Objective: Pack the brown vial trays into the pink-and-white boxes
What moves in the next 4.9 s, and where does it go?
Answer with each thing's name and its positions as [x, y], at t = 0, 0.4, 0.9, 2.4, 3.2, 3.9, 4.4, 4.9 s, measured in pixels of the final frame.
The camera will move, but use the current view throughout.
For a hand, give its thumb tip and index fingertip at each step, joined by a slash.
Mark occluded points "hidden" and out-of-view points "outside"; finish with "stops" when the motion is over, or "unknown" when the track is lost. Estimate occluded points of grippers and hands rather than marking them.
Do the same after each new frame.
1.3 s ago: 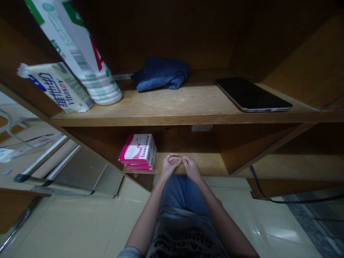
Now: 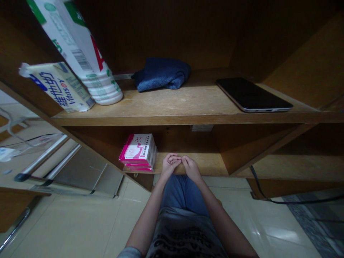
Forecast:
pink-and-white box: [137, 147] [137, 147] [137, 147] [137, 147] [137, 148] [176, 149] [179, 156] [179, 156]
left hand: [181, 160]/[177, 156] [181, 160]/[177, 156] [181, 160]/[177, 157] [175, 162]/[173, 157] [131, 153]/[121, 146] [171, 155]/[168, 152] [173, 163]/[169, 158] [169, 164]/[168, 160]
right hand: [184, 158]/[182, 164] [184, 158]/[183, 165] [183, 158]/[183, 165] [179, 156]/[178, 163] [150, 170]/[146, 155] [196, 172]/[188, 160] [194, 169]/[191, 165] [191, 170]/[189, 167]

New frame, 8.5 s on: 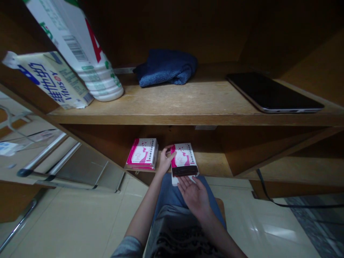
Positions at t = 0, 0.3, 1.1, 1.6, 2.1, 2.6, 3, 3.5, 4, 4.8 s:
brown vial tray: [185, 171] [187, 177] [196, 179] [211, 177] [202, 157] stops
white paper leaflet: hidden hidden hidden [184, 174] [184, 174] [184, 174] [183, 176] [211, 159] [219, 160] [220, 174]
left hand: [175, 152]/[173, 146] [176, 153]/[173, 147] [173, 150]/[170, 145] [173, 150]/[171, 145] [172, 149]/[170, 143] [171, 149]/[170, 143] [171, 149]/[170, 144] [171, 150]/[169, 144] [169, 148]/[170, 143] [140, 155]/[134, 146]
right hand: [190, 176]/[187, 175] [193, 176]/[185, 177] [207, 185]/[202, 180] [223, 186]/[219, 172] [206, 162]/[209, 153] [207, 161]/[211, 153] [189, 186]/[184, 184] [227, 176]/[226, 173] [231, 173]/[232, 163] [155, 178]/[155, 160]

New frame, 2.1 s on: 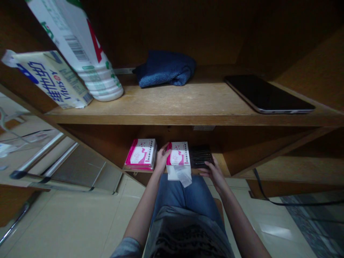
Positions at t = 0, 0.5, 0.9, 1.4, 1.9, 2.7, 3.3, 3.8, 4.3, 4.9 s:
pink-and-white box: [141, 153] [141, 153] [141, 153] [141, 153] [141, 153] [142, 152] [155, 147] [179, 150] stops
white paper leaflet: [183, 175] [183, 175] [182, 176] [210, 159] [218, 160] [219, 173] [219, 173] [219, 173] [219, 166] [219, 162]
left hand: [171, 150]/[169, 143] [170, 150]/[169, 144] [170, 150]/[169, 144] [170, 150]/[169, 145] [168, 148]/[169, 144] [139, 155]/[134, 147] [151, 153]/[142, 145] [175, 157]/[167, 147] [174, 157]/[166, 147] [196, 173]/[193, 168]
right hand: [205, 162]/[208, 153] [205, 161]/[209, 153] [188, 187]/[184, 184] [226, 175]/[224, 173] [230, 173]/[230, 163] [155, 179]/[155, 161] [170, 180]/[171, 159] [193, 173]/[191, 161] [211, 175]/[213, 165] [221, 166]/[211, 157]

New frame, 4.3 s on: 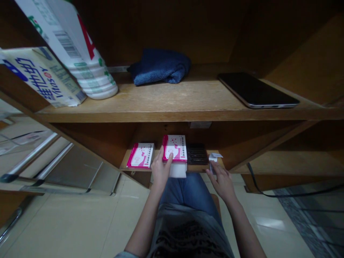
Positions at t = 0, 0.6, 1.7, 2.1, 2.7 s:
left hand: [171, 155]/[163, 145] [192, 169]/[189, 164] [168, 159]/[162, 151] [169, 165]/[159, 152] [166, 163]/[165, 149]
right hand: [207, 171]/[209, 161] [216, 161]/[206, 153] [182, 159]/[186, 147] [183, 167]/[187, 152] [175, 186]/[173, 166]

